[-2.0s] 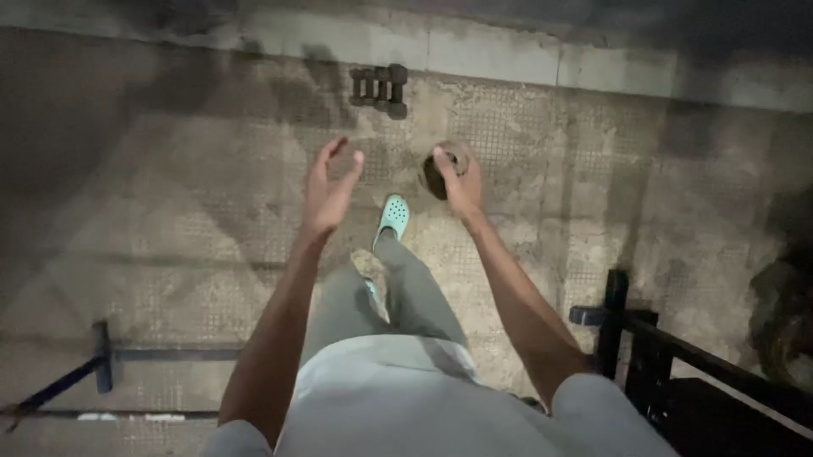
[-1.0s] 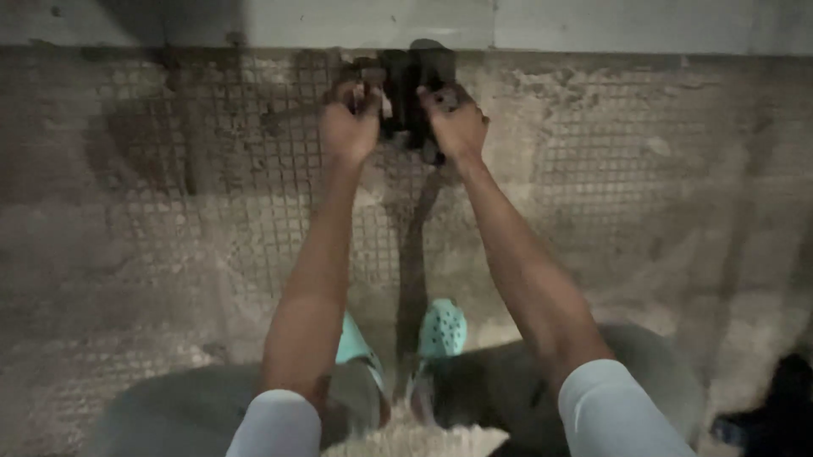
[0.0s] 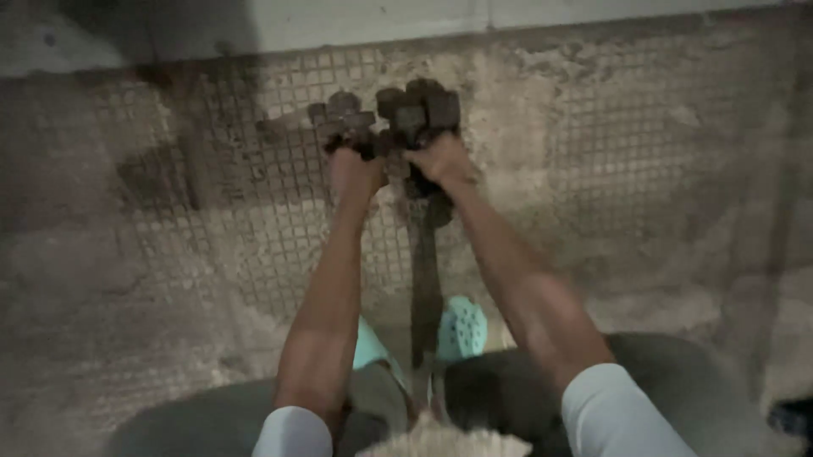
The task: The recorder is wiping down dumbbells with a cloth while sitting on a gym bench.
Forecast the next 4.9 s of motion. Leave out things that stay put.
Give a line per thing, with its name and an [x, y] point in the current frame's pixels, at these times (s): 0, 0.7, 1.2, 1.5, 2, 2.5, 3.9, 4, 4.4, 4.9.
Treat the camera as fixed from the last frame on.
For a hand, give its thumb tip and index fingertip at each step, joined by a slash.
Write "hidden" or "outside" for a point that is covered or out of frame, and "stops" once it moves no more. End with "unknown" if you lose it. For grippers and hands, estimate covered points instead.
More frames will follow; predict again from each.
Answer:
large hex dumbbell: [441, 137] [684, 338] outside outside outside outside outside outside outside outside
medium hex dumbbell: [409, 142] [681, 315] outside outside outside outside outside outside outside outside
small hex dumbbell: [360, 142] [660, 293] outside outside outside outside outside outside outside outside
small hex dumbbell: [330, 140] [619, 255] outside outside outside outside outside outside outside outside
left hand: [386, 154]/[370, 173] [521, 263]/[493, 246] outside/[649, 451] outside outside outside outside outside outside outside
right hand: [403, 148]/[426, 141] [554, 254]/[554, 275] outside outside outside outside outside outside outside outside

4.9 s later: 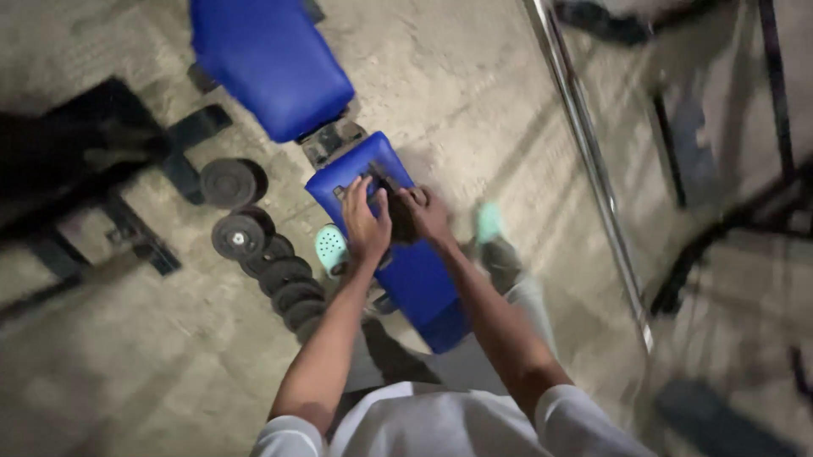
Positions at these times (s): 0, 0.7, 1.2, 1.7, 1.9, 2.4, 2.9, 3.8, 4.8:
crumpled olive-brown cloth: hidden [415, 270] [409, 298] [410, 295] [407, 293] [403, 293] [429, 264] [480, 276] [463, 366]
large hex dumbbell: [404, 222] [404, 222] [404, 222] [404, 222] [404, 222] [395, 231] [396, 243] [386, 214] [409, 236]
left hand: [383, 190]/[367, 177] [394, 302]/[371, 283] [400, 333]/[377, 320] [394, 316]/[376, 313] [402, 319]/[382, 315] [390, 307]/[373, 303] [401, 317]/[392, 313] [411, 260]/[410, 251] [449, 299]/[447, 285]
right hand: [404, 193]/[409, 195] [401, 277]/[402, 260] [400, 306]/[400, 290] [397, 301]/[407, 278] [395, 302]/[406, 282] [391, 301]/[403, 284] [446, 259]/[437, 238] [527, 276]/[506, 233] [470, 368]/[454, 357]

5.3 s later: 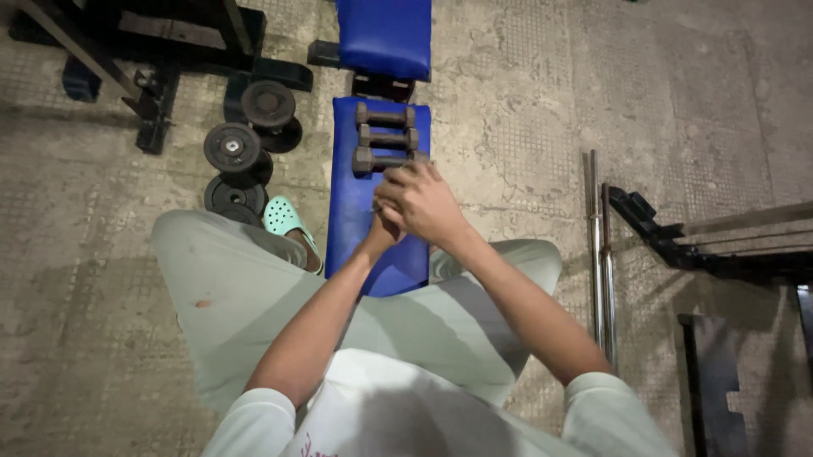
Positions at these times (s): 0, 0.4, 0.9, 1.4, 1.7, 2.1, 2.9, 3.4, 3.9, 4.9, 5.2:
crumpled olive-brown cloth: [409, 178] [389, 186] [391, 168] [410, 173] [399, 189] [400, 187] [424, 184] [377, 213] [381, 230] [383, 234] [379, 221]
large hex dumbbell: [395, 215] [403, 205] [393, 212] [392, 218] [397, 212] [391, 211] [387, 197] [367, 189] [369, 200] [377, 201] [377, 192]
left hand: [417, 210]/[413, 190] [416, 208]/[418, 197] [411, 203]/[411, 187] [415, 223]/[413, 205] [415, 210]/[414, 190] [416, 208]/[413, 194] [407, 202]/[402, 187] [386, 183]/[361, 140] [390, 210]/[384, 184] [398, 210]/[390, 187] [398, 196]/[390, 174]
right hand: [382, 203]/[378, 188] [399, 182]/[392, 185] [387, 198]/[388, 174] [384, 202]/[390, 195] [379, 198]/[391, 188] [394, 183]/[401, 171] [452, 166]/[437, 170] [400, 190]/[386, 175] [369, 228]/[368, 218] [372, 232]/[365, 212] [361, 219]/[363, 209]

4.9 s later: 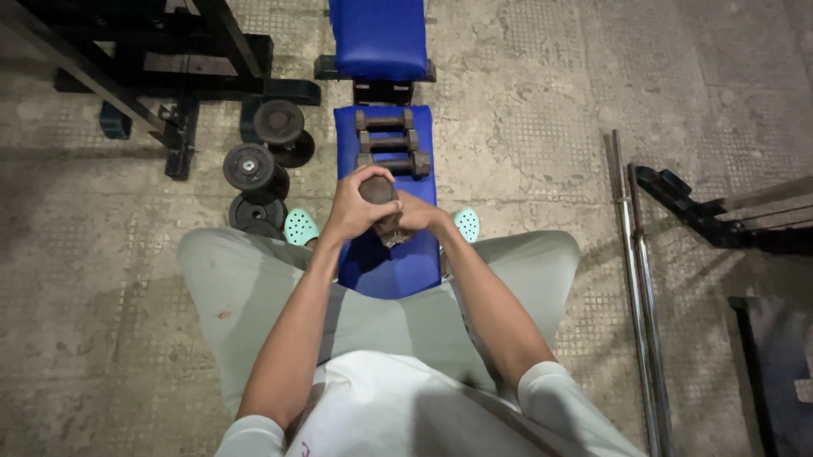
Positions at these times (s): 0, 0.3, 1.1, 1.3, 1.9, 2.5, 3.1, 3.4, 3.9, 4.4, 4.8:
crumpled olive-brown cloth: [390, 231] [386, 220] [452, 208] [446, 195] [391, 185] [407, 183] [385, 172] [402, 179] [372, 198] [418, 178] [379, 204]
large hex dumbbell: [380, 199] [380, 191] [396, 195] [394, 203] [393, 210] [397, 210] [393, 205] [397, 206] [393, 216] [400, 204] [389, 223]
left hand: [398, 205]/[389, 183] [398, 192]/[388, 170] [372, 171]/[357, 152] [349, 188]/[349, 184] [418, 209]/[402, 191] [422, 216]/[413, 197] [416, 207]/[412, 191] [418, 208]/[418, 192] [425, 212]/[420, 199] [416, 204]/[414, 187] [408, 204]/[404, 182]
right hand: [379, 230]/[371, 212] [368, 219]/[369, 209] [459, 188]/[432, 188] [431, 191]/[426, 190] [384, 210]/[389, 162] [405, 202]/[392, 156] [376, 182]/[380, 168] [394, 180]/[394, 165] [378, 205]/[389, 195] [409, 169]/[406, 159] [384, 233]/[369, 183]

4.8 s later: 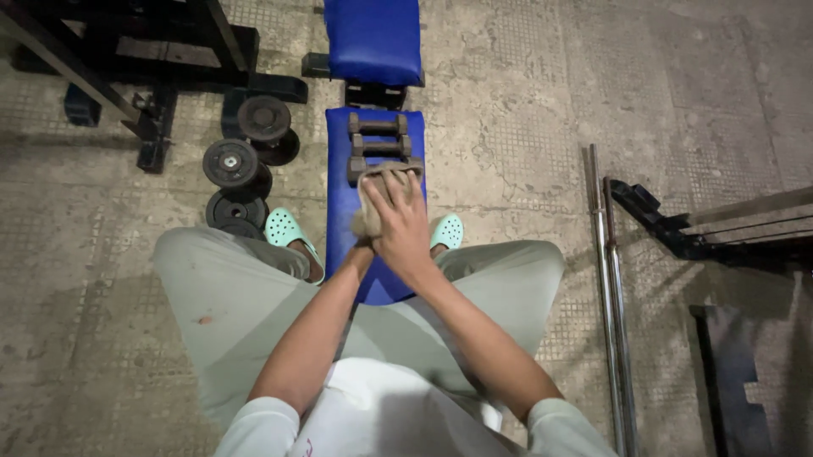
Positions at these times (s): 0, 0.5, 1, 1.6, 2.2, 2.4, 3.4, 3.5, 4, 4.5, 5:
crumpled olive-brown cloth: [375, 203] [370, 185] [411, 191] [375, 201] [394, 203] [402, 200] [384, 197] [385, 198] [376, 186] [394, 192] [374, 189]
left hand: [399, 204]/[396, 181] [410, 219]/[412, 215] [411, 218]/[406, 200] [405, 219]/[398, 191] [404, 219]/[403, 203] [409, 211]/[404, 189] [405, 220]/[401, 202] [405, 220]/[402, 200] [410, 221]/[410, 199] [409, 214]/[409, 203] [410, 221]/[407, 197]
right hand: [377, 232]/[366, 181] [370, 196]/[388, 195] [405, 182]/[400, 176] [378, 223]/[366, 176] [373, 185]/[356, 193] [397, 172]/[369, 163] [354, 173]/[356, 182] [354, 162]/[367, 149] [371, 207]/[386, 174] [401, 170]/[392, 179] [370, 211]/[382, 176]

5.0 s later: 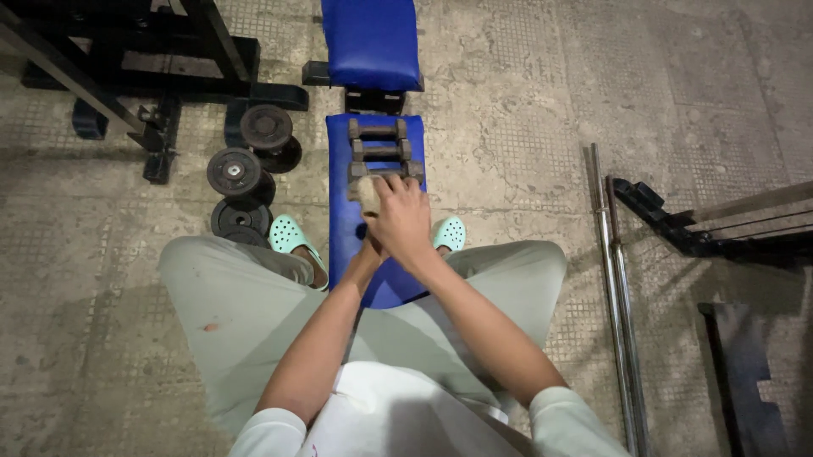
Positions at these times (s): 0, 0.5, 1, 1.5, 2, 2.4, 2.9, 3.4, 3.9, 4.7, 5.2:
crumpled olive-brown cloth: [370, 194] [388, 186] [384, 207] [385, 236] [410, 211] [388, 212] [405, 218] [421, 215] [421, 200] [321, 144] [275, 175]
large hex dumbbell: [383, 219] [379, 216] [364, 192] [374, 209] [390, 200] [371, 197] [393, 202] [392, 208] [380, 213] [268, 170] [230, 199]
left hand: [408, 226]/[404, 203] [396, 225]/[369, 181] [387, 189]/[371, 170] [388, 222]/[389, 194] [412, 201]/[399, 178] [390, 202]/[383, 179] [409, 211]/[407, 184] [416, 234]/[413, 213] [401, 205]/[388, 193] [298, 168]/[277, 147] [264, 198]/[261, 187]
right hand: [366, 216]/[376, 182] [397, 169]/[391, 166] [365, 224]/[377, 190] [379, 239]/[369, 225] [371, 221]/[380, 207] [369, 229]/[370, 225] [381, 233]/[384, 223] [418, 232]/[418, 232] [414, 219]/[408, 212] [304, 170]/[308, 163] [262, 198]/[259, 170]

